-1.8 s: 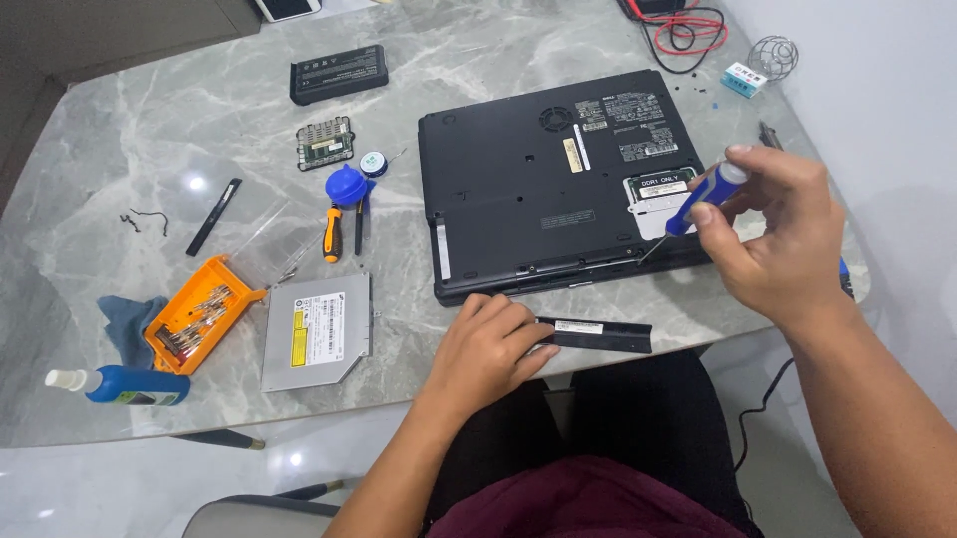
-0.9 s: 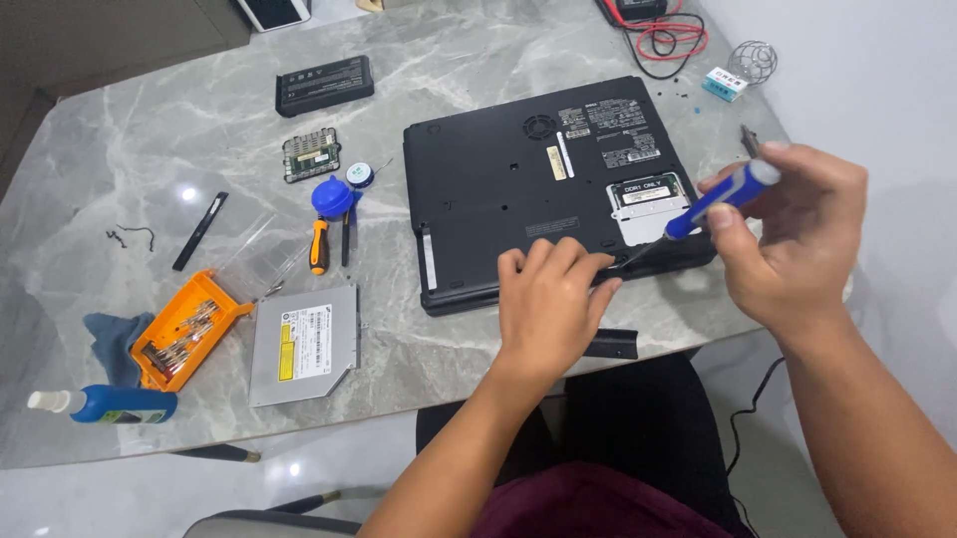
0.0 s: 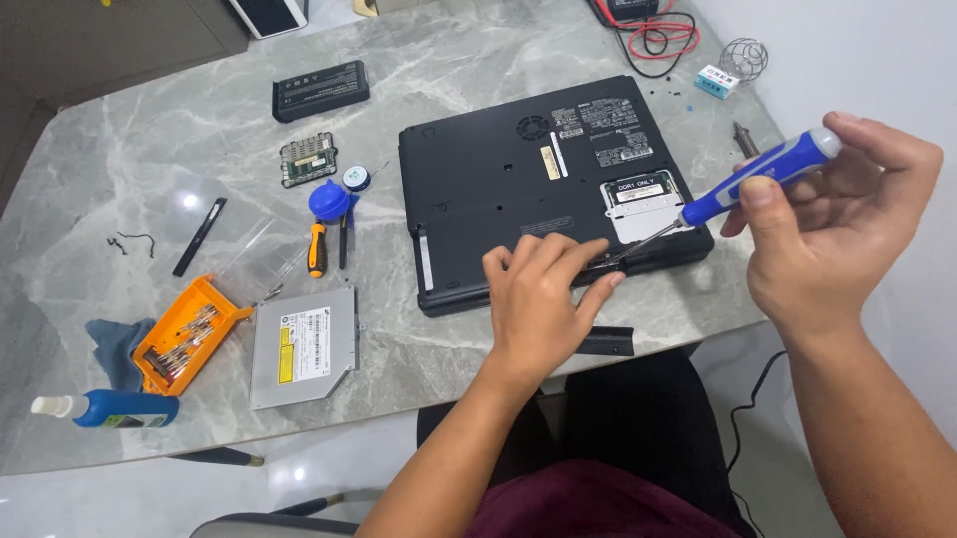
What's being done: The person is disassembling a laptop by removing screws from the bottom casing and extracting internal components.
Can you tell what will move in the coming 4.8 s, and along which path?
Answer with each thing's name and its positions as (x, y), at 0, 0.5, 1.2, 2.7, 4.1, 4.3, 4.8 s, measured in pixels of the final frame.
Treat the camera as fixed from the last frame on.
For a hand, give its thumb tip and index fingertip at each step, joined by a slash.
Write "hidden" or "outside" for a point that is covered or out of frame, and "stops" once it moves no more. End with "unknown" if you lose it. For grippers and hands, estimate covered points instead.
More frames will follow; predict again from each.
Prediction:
blue and grey screwdriver: (733, 191) (643, 222) (613, 223) (589, 228) (591, 230) (592, 235) (585, 237)
left hand: (620, 274)/(604, 247) (561, 298)/(558, 292) (559, 302)/(560, 293) (551, 307)/(563, 290) stops
right hand: (756, 167)/(838, 134) (647, 225)/(705, 172) (609, 225)/(651, 176) (592, 200)/(601, 180) (592, 224)/(612, 202) (587, 218)/(618, 206) (585, 218)/(607, 212)

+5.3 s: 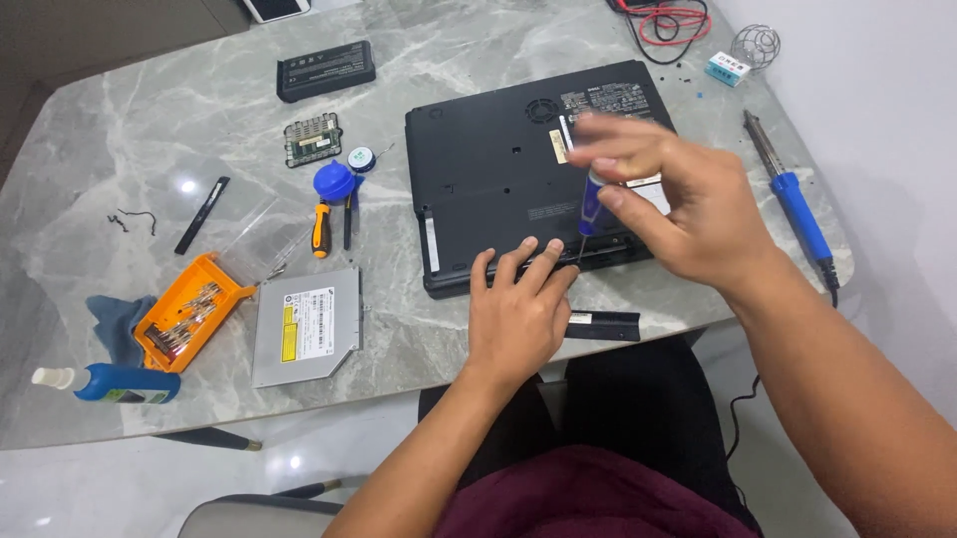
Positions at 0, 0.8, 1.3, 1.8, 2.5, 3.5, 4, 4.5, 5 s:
right hand: (604, 186)/(604, 180) (605, 187)/(612, 182) (606, 179)/(625, 171) (589, 207)/(617, 174) (607, 181)/(629, 180) (591, 193)/(626, 174) (601, 198)/(642, 181) (607, 180)/(612, 157) (610, 178)/(596, 153)

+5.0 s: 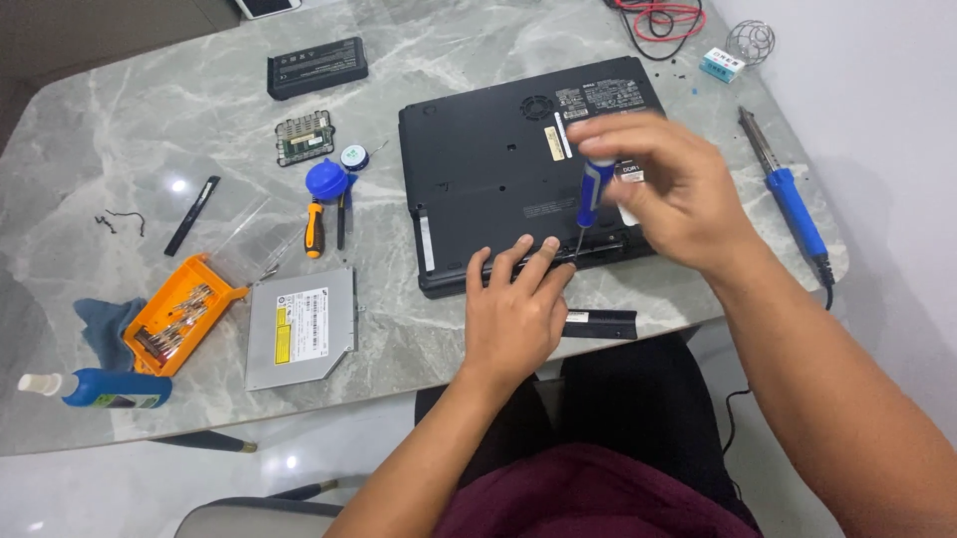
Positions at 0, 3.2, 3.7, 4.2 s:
blue and grey screwdriver: (591, 194) (598, 234) (598, 234) (608, 222)
left hand: (553, 291)/(569, 271) (307, 264)/(316, 262) (288, 227)/(257, 233) (284, 255)/(193, 253)

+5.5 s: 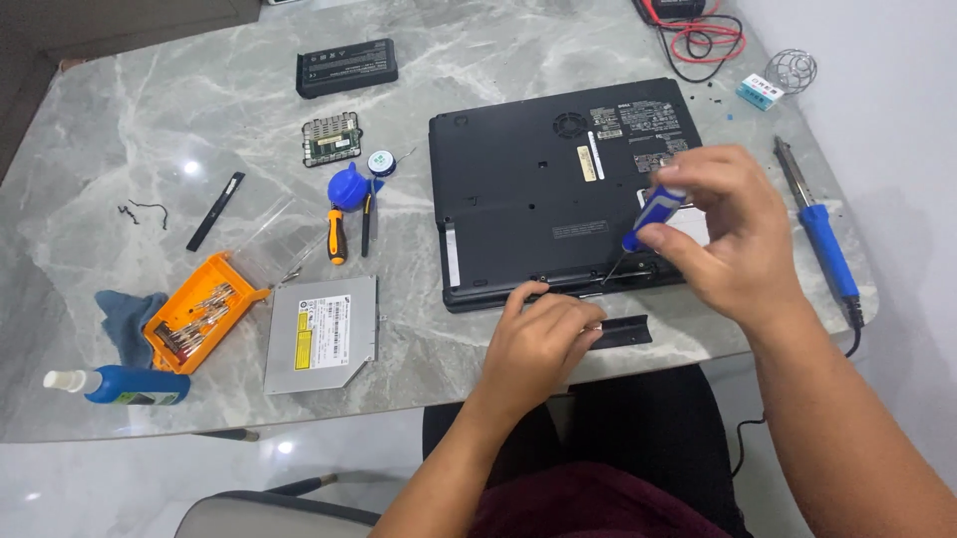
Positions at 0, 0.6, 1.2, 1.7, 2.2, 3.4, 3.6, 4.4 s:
blue and grey screwdriver: (644, 226) (675, 245) (760, 239) (679, 256) (655, 258) (633, 253) (635, 255) (663, 248)
left hand: (595, 324)/(598, 324) (595, 324)/(596, 308) stops
right hand: (641, 227)/(665, 180) (680, 211)/(678, 176) (768, 200)/(775, 155) (682, 205)/(696, 171) (645, 211)/(666, 174) (654, 208)/(642, 187) (641, 223)/(661, 176) (675, 220)/(682, 185)

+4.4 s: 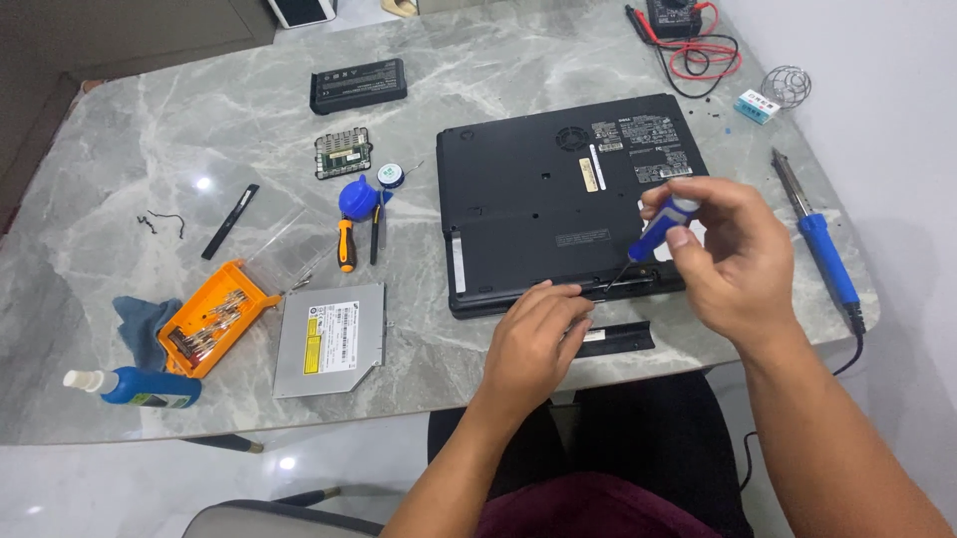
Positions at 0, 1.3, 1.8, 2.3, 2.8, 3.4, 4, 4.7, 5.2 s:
blue and grey screwdriver: (652, 236) (683, 257) (721, 266) (738, 264) (703, 267) (683, 273) (707, 278) (775, 382) (832, 397)
left hand: (588, 319)/(591, 308) (587, 292)/(591, 302) (574, 312)/(593, 307) (577, 301)/(582, 301) (240, 290)/(250, 290) (244, 259)/(249, 262) (254, 244)/(251, 230) (536, 378)/(478, 324) (617, 400)/(575, 356)
right hand: (670, 223)/(677, 189) (708, 245)/(744, 212) (774, 255)/(792, 245) (809, 250)/(847, 238) (759, 252)/(740, 227) (733, 248)/(713, 237) (763, 253)/(754, 229) (829, 336)/(820, 399) (893, 327)/(908, 380)

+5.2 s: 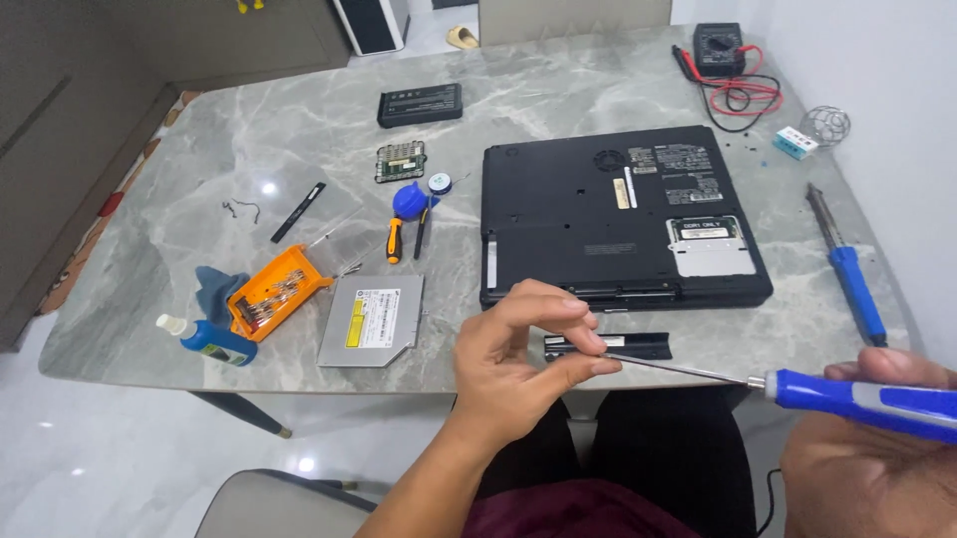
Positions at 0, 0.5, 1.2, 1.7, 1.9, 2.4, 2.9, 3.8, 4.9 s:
blue and grey screwdriver: (822, 393) (859, 383) (857, 303) (708, 275) (699, 274) (691, 273) (686, 270) (672, 261) (710, 252)
left hand: (615, 364)/(580, 315) (652, 361)/(624, 322) (627, 329)/(617, 294) (628, 336)/(619, 312) (626, 337)/(616, 308) (620, 328)/(616, 291) (619, 329)/(616, 292) (616, 332)/(615, 292) (608, 323)/(609, 295)
right hand: (880, 330)/(894, 380) outside outside (741, 268)/(763, 255) (726, 264)/(747, 249) (713, 262)/(735, 246) (707, 259)/(725, 240) (682, 238)/(698, 217) (751, 225)/(776, 207)

